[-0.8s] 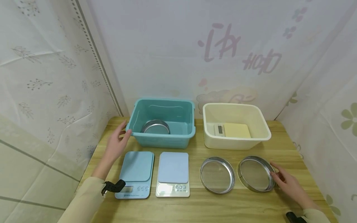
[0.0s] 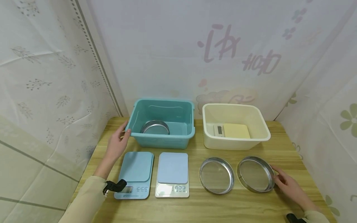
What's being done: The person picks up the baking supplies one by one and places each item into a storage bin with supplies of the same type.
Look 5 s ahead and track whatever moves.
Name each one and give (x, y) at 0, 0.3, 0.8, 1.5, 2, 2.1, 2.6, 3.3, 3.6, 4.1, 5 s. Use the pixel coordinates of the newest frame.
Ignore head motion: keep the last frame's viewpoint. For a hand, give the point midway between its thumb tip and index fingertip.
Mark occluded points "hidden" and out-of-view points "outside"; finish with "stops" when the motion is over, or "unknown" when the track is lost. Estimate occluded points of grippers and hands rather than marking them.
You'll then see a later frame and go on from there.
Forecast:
round metal sieve: (256, 174) (256, 174) (256, 172) (252, 172) (247, 168) (246, 166) (241, 157) (231, 146) (224, 140) (216, 132) (198, 117)
right hand: (269, 173) (269, 173) (271, 172) (265, 167) (261, 161) (260, 159) (253, 149) (243, 137) (236, 131) (226, 122) (208, 107)

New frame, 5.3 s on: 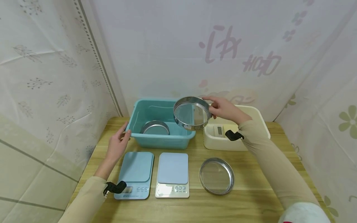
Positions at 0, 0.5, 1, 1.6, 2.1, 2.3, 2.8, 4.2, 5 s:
round metal sieve: (192, 113) (181, 107) (172, 105) (166, 105) (160, 111) (160, 113) (156, 117) (154, 122) (155, 125)
right hand: (202, 103) (191, 98) (181, 95) (174, 97) (168, 102) (166, 104) (163, 108) (159, 113) (165, 114)

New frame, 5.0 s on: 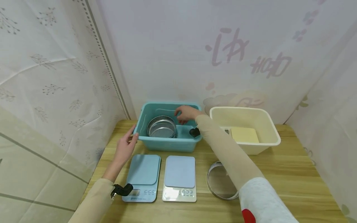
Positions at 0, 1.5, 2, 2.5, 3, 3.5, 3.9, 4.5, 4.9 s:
right hand: (172, 117) (196, 122) (210, 130) (223, 141) (233, 154) (237, 166) (237, 170) (237, 174) (236, 175)

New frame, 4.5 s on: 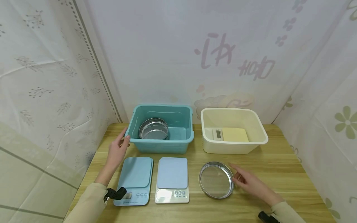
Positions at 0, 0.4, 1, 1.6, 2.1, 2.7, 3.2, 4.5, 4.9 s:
round metal sieve: (216, 180) (216, 180) (216, 180) (217, 181) (219, 182) (218, 179) (217, 174) (200, 142) (193, 131)
right hand: (227, 173) (226, 175) (226, 175) (227, 176) (228, 176) (228, 171) (226, 164) (208, 130) (201, 117)

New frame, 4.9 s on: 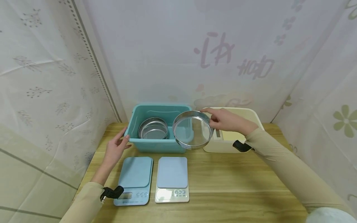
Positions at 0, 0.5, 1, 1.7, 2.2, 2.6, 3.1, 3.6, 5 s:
round metal sieve: (193, 130) (182, 120) (176, 114) (164, 115) (158, 118) (155, 123) (153, 126) (152, 129) (152, 129)
right hand: (201, 117) (190, 107) (183, 102) (171, 106) (165, 110) (161, 114) (158, 118) (162, 116) (196, 121)

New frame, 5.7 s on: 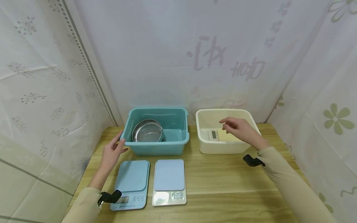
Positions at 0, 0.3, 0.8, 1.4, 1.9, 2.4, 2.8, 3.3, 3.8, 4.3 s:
left hand: (118, 135) (118, 135) (118, 135) (118, 135) (113, 146) (112, 174) (112, 183) (114, 189) (113, 193) (112, 197)
right hand: (217, 125) (231, 127) (253, 129) (255, 131) stops

